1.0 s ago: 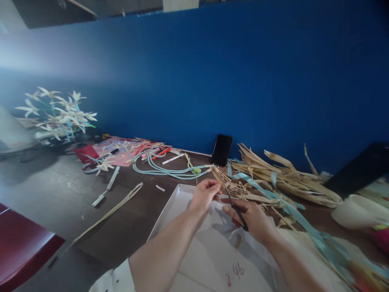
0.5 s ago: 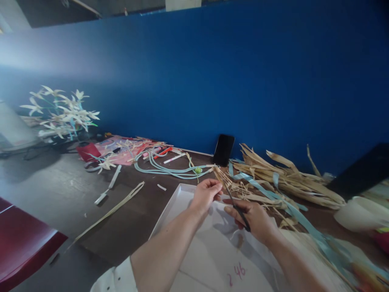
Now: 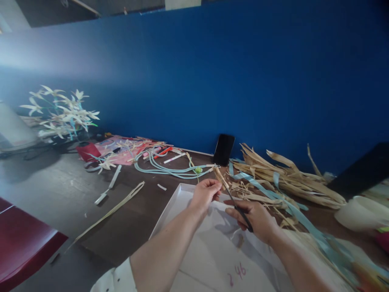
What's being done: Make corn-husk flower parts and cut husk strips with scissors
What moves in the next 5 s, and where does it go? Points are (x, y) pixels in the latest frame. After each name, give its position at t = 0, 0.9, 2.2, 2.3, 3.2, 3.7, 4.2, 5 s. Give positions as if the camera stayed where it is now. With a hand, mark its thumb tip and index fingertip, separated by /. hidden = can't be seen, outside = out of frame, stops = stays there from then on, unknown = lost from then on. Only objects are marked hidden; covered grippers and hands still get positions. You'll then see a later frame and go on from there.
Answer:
small corn-husk strip: (221, 178) (223, 181) (223, 186) (223, 187) (221, 188) (218, 179) (221, 189) (225, 190)
left hand: (223, 183)/(220, 186) (226, 186)/(222, 190) (227, 189)/(223, 192) (227, 188)/(223, 191) (222, 187)/(221, 191) (218, 182)/(218, 186) (222, 188)/(222, 194) (225, 190)/(225, 195)

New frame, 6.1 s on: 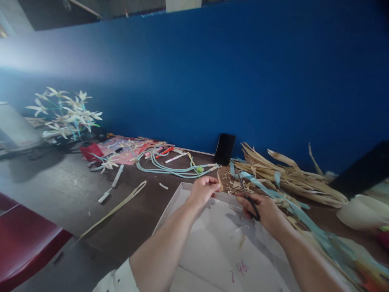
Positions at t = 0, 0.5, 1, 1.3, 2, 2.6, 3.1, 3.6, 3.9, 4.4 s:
black-handled scissors: (249, 200) (242, 205) (239, 208) (239, 209) (239, 209) (240, 208) (241, 205) (243, 202) (243, 201) (251, 195)
small corn-husk strip: (219, 180) (219, 178) (218, 179) (219, 179) (219, 179) (220, 181) (223, 185) (231, 196) stops
left hand: (221, 184)/(220, 184) (221, 181)/(219, 181) (222, 181)/(219, 182) (222, 182)/(219, 182) (219, 182)/(219, 182) (220, 183)/(219, 183) (221, 183)/(219, 181) (230, 198)/(232, 196) (230, 200)/(231, 201) (231, 202)/(231, 202)
right hand: (237, 196)/(234, 198) (231, 204)/(228, 202) (229, 208)/(225, 205) (229, 208)/(224, 205) (228, 209)/(225, 206) (229, 207)/(226, 204) (230, 205)/(227, 201) (232, 204)/(230, 203) (234, 206)/(233, 202) (239, 196)/(240, 196)

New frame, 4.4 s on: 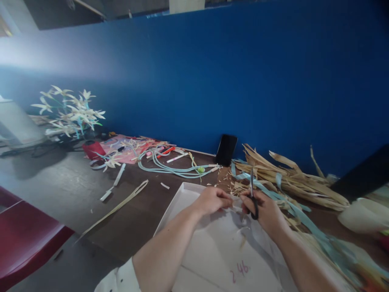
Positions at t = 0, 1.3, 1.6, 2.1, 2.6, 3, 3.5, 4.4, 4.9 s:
black-handled scissors: (252, 196) (241, 205) (241, 204) (241, 204) (243, 201) (253, 196) (255, 195) (260, 191) (269, 189)
small corn-husk strip: (235, 198) (229, 185) (229, 186) (229, 186) (230, 187) (234, 189) (239, 201) (242, 206) (238, 209)
left hand: (232, 203)/(232, 203) (231, 189)/(229, 191) (232, 189)/(229, 190) (231, 189)/(229, 190) (232, 189)/(229, 190) (234, 192)/(231, 194) (242, 207)/(238, 206) (241, 200)/(238, 202) (235, 201)/(234, 204)
right hand: (241, 197)/(241, 197) (229, 209)/(227, 205) (230, 207)/(228, 205) (230, 206)/(230, 209) (232, 202)/(231, 203) (240, 195)/(239, 187) (242, 196)/(241, 187) (246, 193)/(249, 183) (255, 186)/(255, 183)

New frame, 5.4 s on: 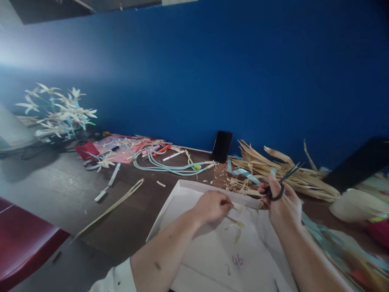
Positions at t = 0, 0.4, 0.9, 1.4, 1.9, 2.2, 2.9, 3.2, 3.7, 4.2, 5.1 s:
left hand: (232, 207)/(232, 208) (228, 209)/(230, 209) (227, 204)/(228, 204) (237, 209)/(235, 208) (238, 210)/(235, 211) (239, 219)/(235, 217) (229, 219)/(231, 221) (228, 218)/(229, 216) (243, 253)/(229, 235) (232, 230)/(229, 227) (212, 171)/(212, 177)
right hand: (270, 175)/(266, 181) (267, 177)/(265, 181) stops

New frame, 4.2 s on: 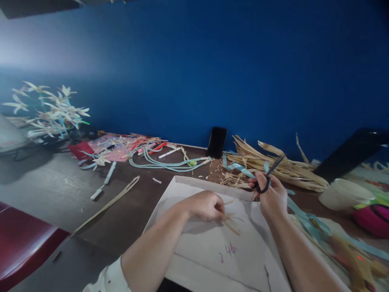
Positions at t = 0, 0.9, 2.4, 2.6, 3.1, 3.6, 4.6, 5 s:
long ragged corn husk: (243, 186) (243, 186) (243, 186) (243, 186) (243, 186) (244, 180) (242, 167) (246, 170)
left hand: (225, 221)/(223, 219) (205, 166)/(207, 172) (222, 175)/(221, 176) (219, 173)/(217, 175) (228, 184)/(228, 186) (235, 174)/(234, 176) (227, 155)/(227, 158) (234, 158)/(234, 161)
right hand: (256, 170)/(256, 173) (255, 171)/(256, 173) (257, 172)/(257, 174) (257, 172)/(257, 173) (256, 172)/(257, 174) (255, 172)/(256, 174) (256, 177)/(262, 167) (262, 178)/(265, 172)

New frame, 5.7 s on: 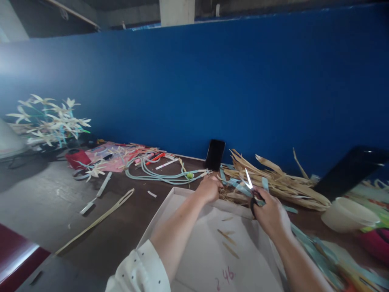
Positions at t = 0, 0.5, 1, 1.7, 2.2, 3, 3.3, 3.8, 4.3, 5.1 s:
black-handled scissors: (253, 191) (256, 194) (263, 193) (273, 190) (275, 192) (283, 203) (284, 200) (283, 199) (280, 199) (301, 199)
long ragged corn husk: (240, 197) (241, 198) (240, 193) (251, 196) (251, 196) (268, 187) (269, 187) (269, 188) (265, 187) (298, 181)
light blue ribbon: (244, 188) (244, 188) (244, 188) (244, 188) (244, 188) (247, 182) (246, 182) (247, 181) (245, 180) (254, 191)
left hand: (215, 194)/(224, 191) (220, 194)/(224, 194) (208, 176)/(211, 177) (227, 201)/(232, 201) (243, 219)/(243, 216) (224, 171)/(223, 172) (222, 168)/(220, 169) (262, 285)/outside (227, 190)/(223, 185) (222, 174)/(223, 175)
right hand: (253, 198)/(252, 187) (257, 202)/(255, 190) (261, 199)/(262, 192) (265, 196)/(268, 189) (264, 195)/(269, 188) (272, 192)/(281, 187) (273, 193)/(281, 188) (273, 193)/(280, 187) (271, 192)/(278, 187) (286, 189)/(294, 184)

